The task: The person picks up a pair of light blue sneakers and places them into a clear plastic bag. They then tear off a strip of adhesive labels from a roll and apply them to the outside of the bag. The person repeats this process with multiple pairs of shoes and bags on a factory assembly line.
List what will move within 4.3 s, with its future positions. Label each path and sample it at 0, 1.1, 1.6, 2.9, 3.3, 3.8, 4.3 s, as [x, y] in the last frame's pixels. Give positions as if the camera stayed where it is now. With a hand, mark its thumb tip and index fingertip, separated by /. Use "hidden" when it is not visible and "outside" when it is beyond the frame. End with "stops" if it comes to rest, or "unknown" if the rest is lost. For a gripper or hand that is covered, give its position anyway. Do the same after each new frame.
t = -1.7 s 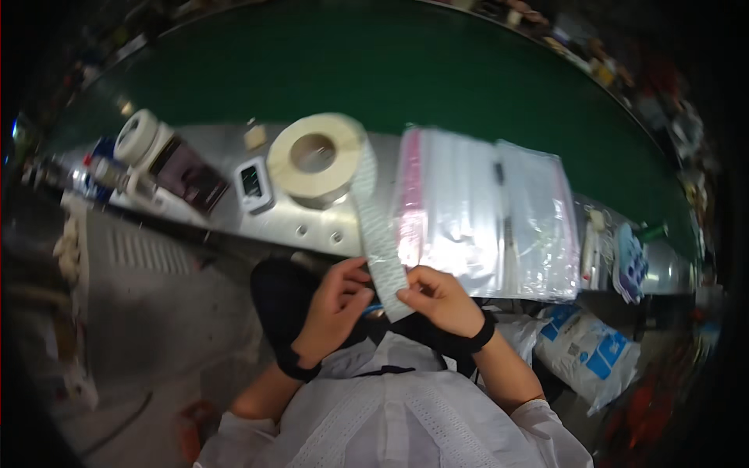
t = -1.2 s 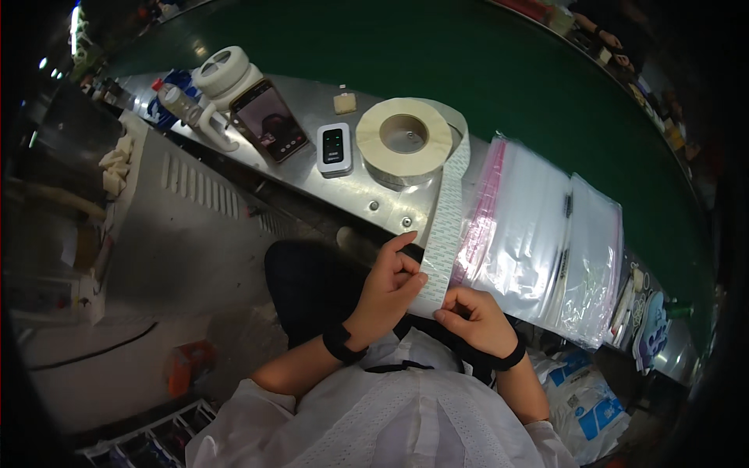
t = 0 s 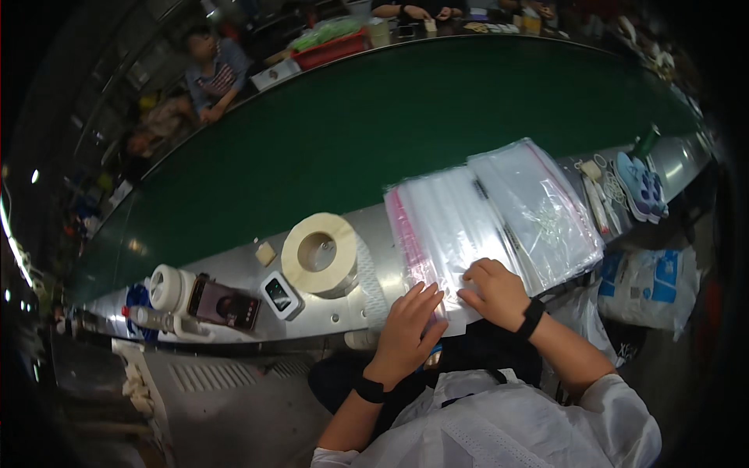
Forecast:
clear plastic bag with pink strip: [451, 240] [443, 236] [449, 234] [547, 213] [533, 215] stops
small white label: [454, 324] [448, 253] hidden hidden hidden hidden hidden
left hand: [441, 325]/[439, 297] [441, 243]/[449, 250] [438, 248]/[452, 255] [366, 347]/[361, 337] [396, 339]/[401, 344] [416, 338]/[397, 323] [412, 324]/[410, 322]
right hand: [462, 297]/[471, 285] [478, 263]/[473, 265] [462, 310]/[464, 270] [598, 250]/[604, 242] [469, 341]/[461, 335] [439, 340]/[445, 339] [443, 339]/[446, 335]

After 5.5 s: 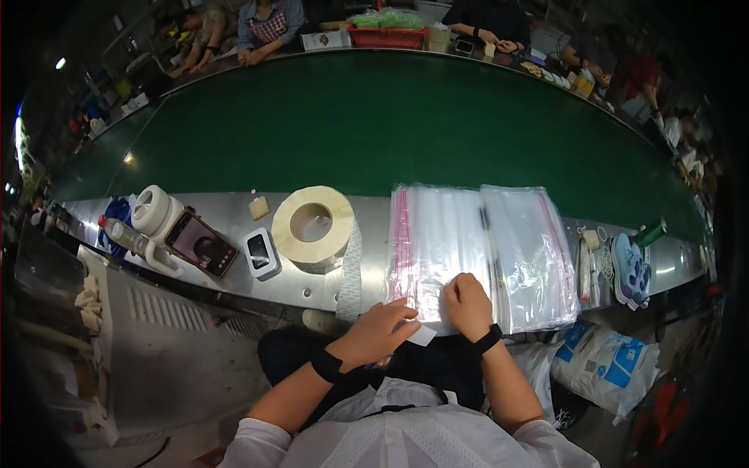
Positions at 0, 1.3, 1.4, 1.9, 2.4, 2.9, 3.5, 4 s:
clear plastic bag with pink strip: [440, 252] [447, 244] [453, 243] [440, 250] [436, 254] [530, 258] stops
left hand: [414, 325]/[414, 316] [454, 232]/[460, 239] [472, 265]/[466, 260] [447, 228]/[450, 251] [311, 334]/[320, 327] [359, 344]/[360, 346] [387, 329]/[395, 328] [365, 337]/[362, 321]
right hand: [444, 289]/[451, 290] [473, 276]/[471, 285] [498, 271]/[494, 279] [450, 321]/[453, 285] [427, 309]/[430, 303] [575, 313]/[571, 315] [409, 334]/[410, 337] [415, 372]/[421, 371]

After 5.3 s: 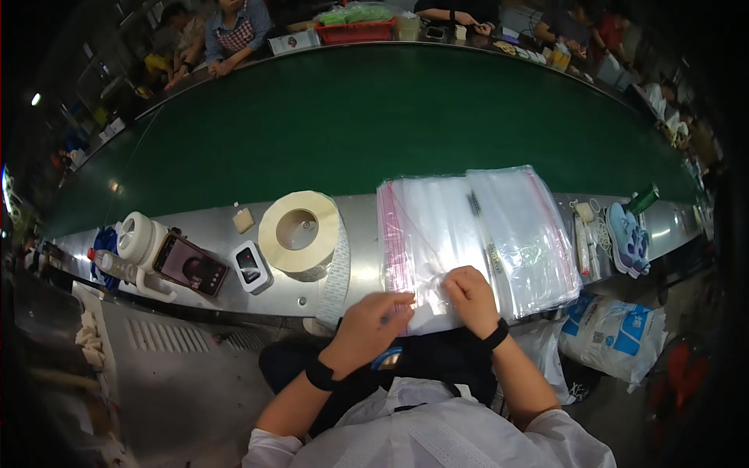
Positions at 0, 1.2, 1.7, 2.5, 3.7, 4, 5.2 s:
small white label: [421, 314] [457, 260] [454, 269] hidden hidden hidden hidden
left hand: [408, 313]/[409, 299] [455, 248]/[453, 255] [414, 282]/[414, 270] [480, 402]/[504, 371] [551, 421]/[542, 410] [545, 415]/[536, 404] [559, 426]/[550, 415]
right hand: [448, 285]/[448, 284] [483, 262]/[475, 265] [467, 284]/[462, 283] [474, 302]/[467, 299] [343, 374]/[343, 379] [334, 371]/[330, 380] [352, 379]/[355, 378]

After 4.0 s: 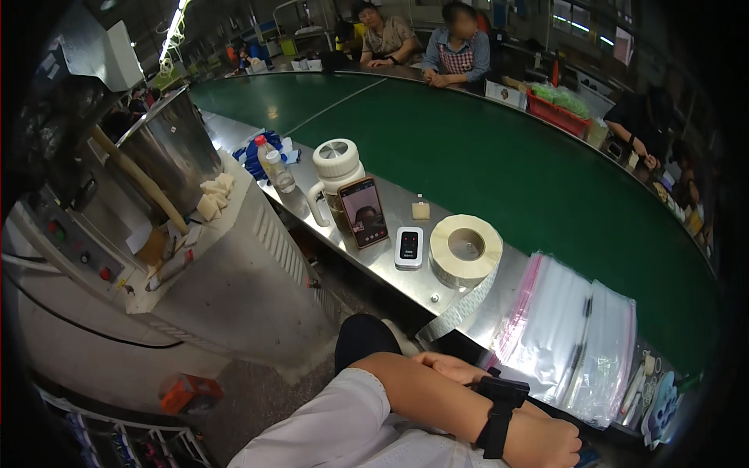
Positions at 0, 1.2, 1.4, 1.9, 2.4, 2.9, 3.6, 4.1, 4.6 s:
thin white cable: hidden hidden hidden hidden hidden [517, 431] [564, 426] [554, 419] [519, 456]
left hand: outside/[554, 466] outside outside/[557, 458] [411, 260]/[406, 235] [382, 247]/[382, 227] [450, 387]/[462, 385] [559, 450]/[554, 457] [552, 432]/[548, 443] [530, 429]/[527, 436]
right hand: [430, 361]/[415, 368] [445, 373]/[444, 375] [472, 353]/[460, 354] [593, 434]/[580, 439] [508, 408]/[512, 408] [496, 438]/[489, 441] [556, 435]/[547, 431] [570, 432]/[563, 430] [596, 437]/[590, 435]

